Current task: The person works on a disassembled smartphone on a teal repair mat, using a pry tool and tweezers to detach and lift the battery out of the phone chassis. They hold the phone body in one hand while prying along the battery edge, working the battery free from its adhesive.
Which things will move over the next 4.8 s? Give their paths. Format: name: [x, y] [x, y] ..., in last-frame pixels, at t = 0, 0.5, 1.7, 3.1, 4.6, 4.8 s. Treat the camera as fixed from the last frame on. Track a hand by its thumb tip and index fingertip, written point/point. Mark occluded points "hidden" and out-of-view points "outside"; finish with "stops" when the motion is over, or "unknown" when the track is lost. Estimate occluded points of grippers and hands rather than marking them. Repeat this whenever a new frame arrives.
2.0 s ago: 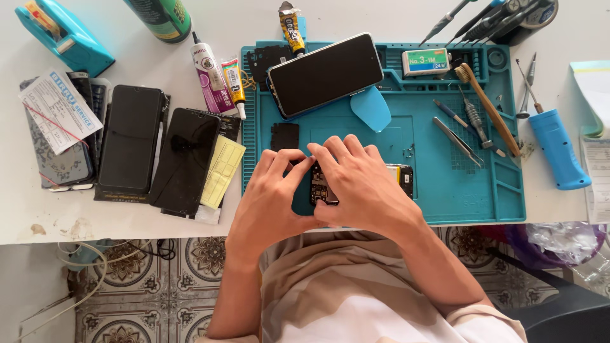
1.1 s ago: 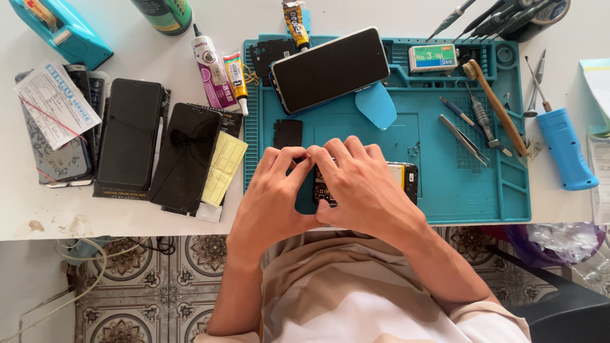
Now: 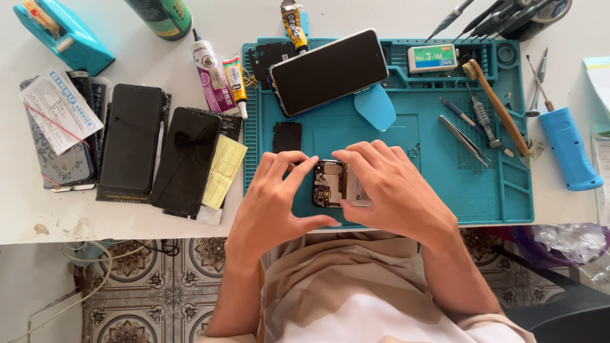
curved metal tweezers: [464, 140] [464, 140] [332, 221] [346, 237] [369, 236] [371, 246]
left hand: [334, 223]/[314, 159] [254, 187]/[222, 102] [312, 242]/[295, 192] [330, 241]/[312, 196] [351, 252]/[337, 208] [355, 251]/[340, 208]
right hand: [341, 204]/[336, 155] [341, 134]/[357, 73] [323, 228]/[330, 211] [332, 240]/[348, 231] [357, 241]/[372, 228] [359, 250]/[374, 240]

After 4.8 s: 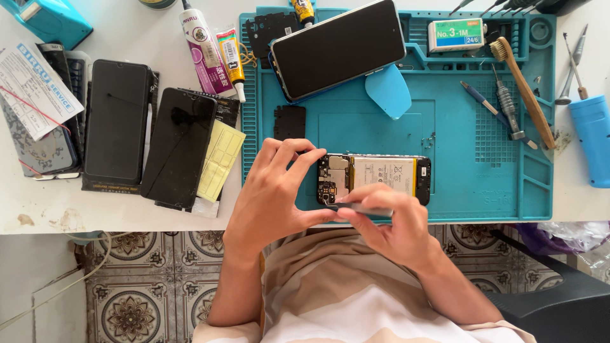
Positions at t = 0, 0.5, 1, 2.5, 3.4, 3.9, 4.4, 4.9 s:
curved metal tweezers: [362, 209] [366, 227] [486, 201] [493, 200] stops
phone circuit board with silver shields: [333, 179] [333, 179] [357, 202] [332, 223] [325, 223] [336, 226] [343, 231] [353, 236]
left hand: [339, 215]/[318, 152] [340, 216]/[327, 162] [363, 232]/[349, 178] [327, 248]/[323, 201] [312, 222]/[315, 206] [321, 226]/[324, 210] [329, 229]/[329, 213] [342, 232]/[343, 215]
right hand: [344, 214]/[367, 199] [349, 230]/[378, 223] [469, 192]/[513, 194] [340, 218]/[342, 195] [354, 232]/[343, 222] [358, 237]/[348, 228] [363, 240]/[356, 232] [372, 242]/[366, 237]

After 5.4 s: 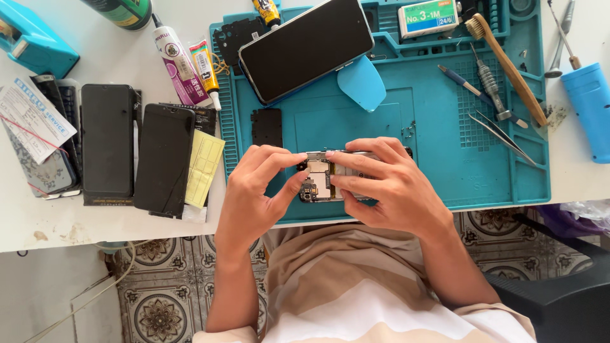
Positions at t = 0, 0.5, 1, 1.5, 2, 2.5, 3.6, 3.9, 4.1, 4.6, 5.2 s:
phone circuit board with silver shields: [315, 178] [316, 178] [315, 179] [298, 178] [292, 178] [291, 177] [279, 178] [279, 176] [278, 176] [268, 175] [268, 175]
left hand: [306, 175]/[300, 156] [318, 182]/[303, 155] [316, 182]/[299, 156] [291, 180]/[278, 152] [281, 179]/[270, 148] [278, 179]/[271, 155] [251, 212]/[253, 177] [252, 215]/[248, 177] [253, 214]/[253, 176] [283, 217]/[260, 180] [255, 201]/[226, 182]
right hand: [344, 190]/[333, 181] [349, 194]/[337, 186] [348, 195]/[338, 187] [326, 192]/[314, 183] [316, 190]/[302, 180] [314, 190]/[298, 178] [291, 196]/[274, 184] [274, 196]/[269, 181] [270, 194]/[268, 181] [279, 180]/[271, 163] [261, 189]/[236, 163]

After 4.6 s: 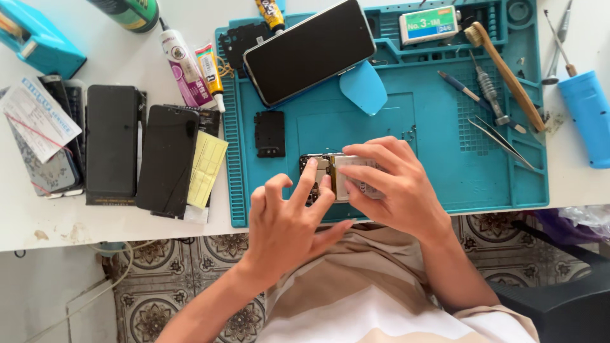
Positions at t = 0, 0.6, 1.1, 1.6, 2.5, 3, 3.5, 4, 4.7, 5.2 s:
left hand: [348, 217]/[328, 183] [328, 202]/[302, 184] [301, 197]/[297, 176] [299, 210]/[296, 192] [338, 224]/[317, 207] [335, 228]/[316, 218] [385, 266]/[316, 212] [369, 271]/[306, 217] [342, 263]/[304, 211] [370, 259]/[305, 203]
right hand: [347, 184]/[343, 168] [329, 192]/[311, 168] [330, 190]/[316, 158] [319, 202]/[309, 186] [363, 198]/[356, 194] [362, 203]/[354, 196] [362, 202]/[354, 196] [356, 207]/[350, 200] stops

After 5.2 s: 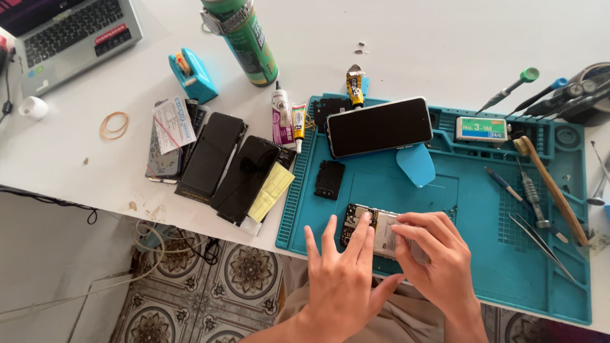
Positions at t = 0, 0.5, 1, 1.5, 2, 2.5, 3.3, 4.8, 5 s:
curved metal tweezers: [540, 245] [540, 245] [540, 245] [540, 245] [525, 236] [541, 261] [493, 262] [425, 235] [427, 234]
left hand: [402, 277]/[365, 225] [398, 280]/[370, 237] [394, 281]/[367, 233] [374, 248]/[356, 196] [358, 240]/[333, 211] [350, 241]/[338, 224] [359, 264]/[331, 217] [361, 222]/[356, 211] [367, 222]/[359, 214]
right hand: [399, 235]/[397, 227] [405, 235]/[403, 225] [402, 237]/[399, 227] [404, 236]/[402, 230] [522, 250]/[541, 243] [519, 264]/[532, 256] [433, 238]/[437, 228] [389, 219]/[396, 210] [395, 218]/[401, 209]

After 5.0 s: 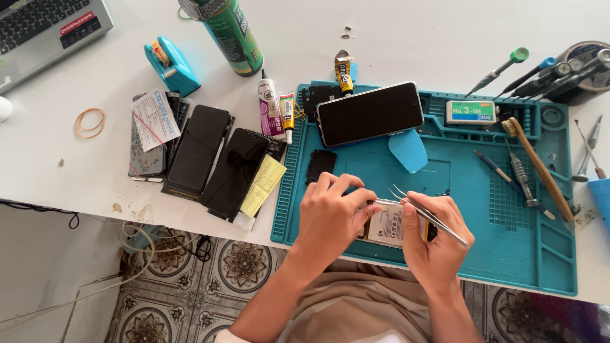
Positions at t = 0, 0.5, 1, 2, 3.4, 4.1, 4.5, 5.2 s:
curved metal tweezers: [429, 215] [440, 210] [436, 205] [456, 213] [443, 217] [436, 211] [433, 210] [428, 209]
left hand: [378, 207]/[370, 200] [377, 202]/[368, 201] [373, 198]/[364, 196] [373, 197]/[365, 196] [365, 195]/[356, 194] [366, 201]/[360, 197] [363, 197]/[359, 195] [360, 195]/[355, 194]
right hand: [406, 202]/[412, 193] [417, 197]/[421, 195] [411, 197]/[410, 196] [437, 206]/[432, 202] [425, 205]/[434, 194] [421, 206]/[422, 193] [419, 202]/[417, 195] [410, 205]/[408, 201]

